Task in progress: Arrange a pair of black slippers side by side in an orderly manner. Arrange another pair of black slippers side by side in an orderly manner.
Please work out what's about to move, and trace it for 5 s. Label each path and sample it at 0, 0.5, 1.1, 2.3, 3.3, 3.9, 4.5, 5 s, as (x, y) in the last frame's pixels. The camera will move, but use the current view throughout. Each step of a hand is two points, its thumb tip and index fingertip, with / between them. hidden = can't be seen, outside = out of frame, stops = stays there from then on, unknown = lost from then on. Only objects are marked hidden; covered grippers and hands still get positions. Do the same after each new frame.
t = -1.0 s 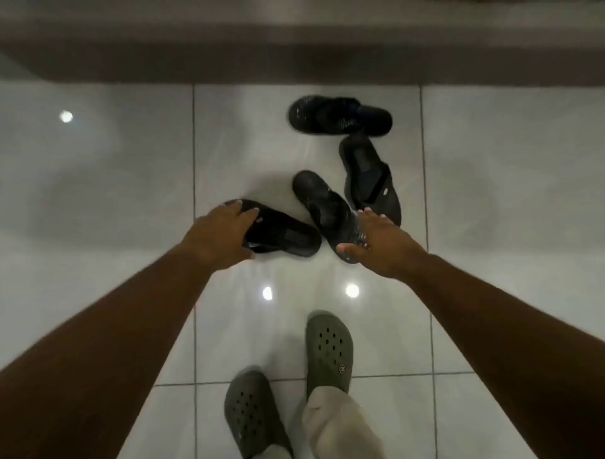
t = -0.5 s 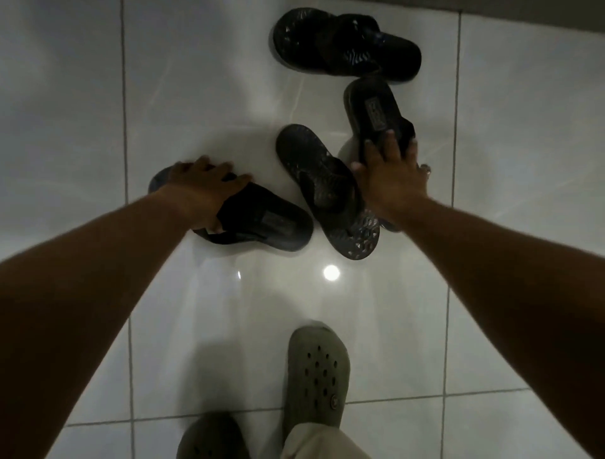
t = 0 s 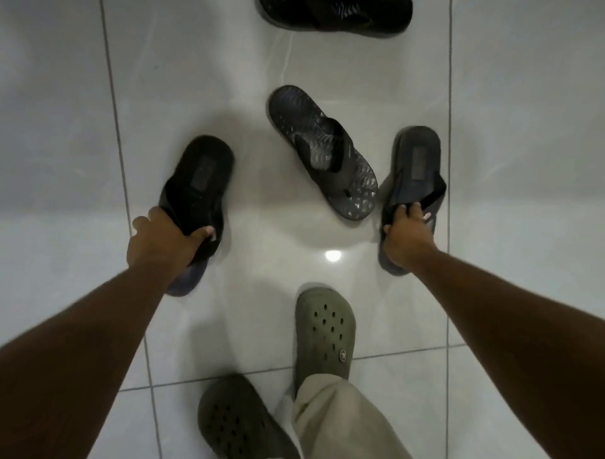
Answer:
plain black slipper with heel label: (195, 214) (185, 267) (172, 253) (170, 242) stops
plain black slipper with heel label: (413, 197) (319, 284) (244, 236) (229, 219) stops
black slipper with patterned footbed: (323, 153) (323, 153) (323, 153) (347, 141) (318, 153) (309, 165) (325, 194) (342, 176)
black slipper with patterned footbed: (336, 14) hidden hidden (329, 4) (455, 84) (406, 140) (390, 113) (354, 85)
left hand: (213, 230)/(164, 220) (206, 270)/(159, 274) (186, 255)/(149, 250) (363, 176)/(348, 116) (347, 146)/(301, 110) (335, 154)/(292, 136) (352, 184)/(304, 171) (337, 167)/(326, 199)
right hand: (390, 224)/(408, 205) (297, 310)/(306, 282) (231, 290)/(226, 248) (388, 43)/(386, 1) (413, 105)/(424, 90) (417, 167)/(428, 161) (410, 135)/(404, 103) (367, 169)/(367, 136)

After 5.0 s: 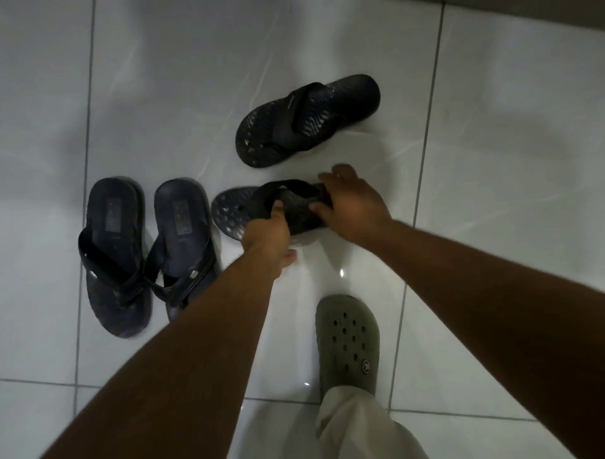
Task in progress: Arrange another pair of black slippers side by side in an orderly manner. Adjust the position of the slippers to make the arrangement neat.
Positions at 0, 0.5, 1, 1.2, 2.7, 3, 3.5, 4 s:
plain black slipper with heel label: (114, 256) (114, 256) (114, 256) (114, 256) (99, 251) (16, 242) outside outside
plain black slipper with heel label: (182, 248) (182, 248) (182, 248) (182, 248) (202, 244) (131, 241) (57, 230) (11, 239)
black slipper with patterned footbed: (284, 208) (300, 202) (343, 210) (343, 220) (218, 313) stops
black slipper with patterned footbed: (307, 119) (307, 116) (286, 169) (274, 220) (273, 261) stops
left hand: (281, 198)/(276, 227) (280, 157)/(324, 125) (295, 207)/(293, 189) (291, 266)/(294, 226) (133, 297)/(137, 263) (53, 284)/(64, 249) outside outside
right hand: (312, 204)/(321, 170) (310, 215)/(322, 195) (369, 221)/(352, 199) (342, 259)/(345, 232) (174, 299)/(179, 249) (92, 293)/(108, 245) (10, 279)/(28, 233) (38, 299)/(86, 232)

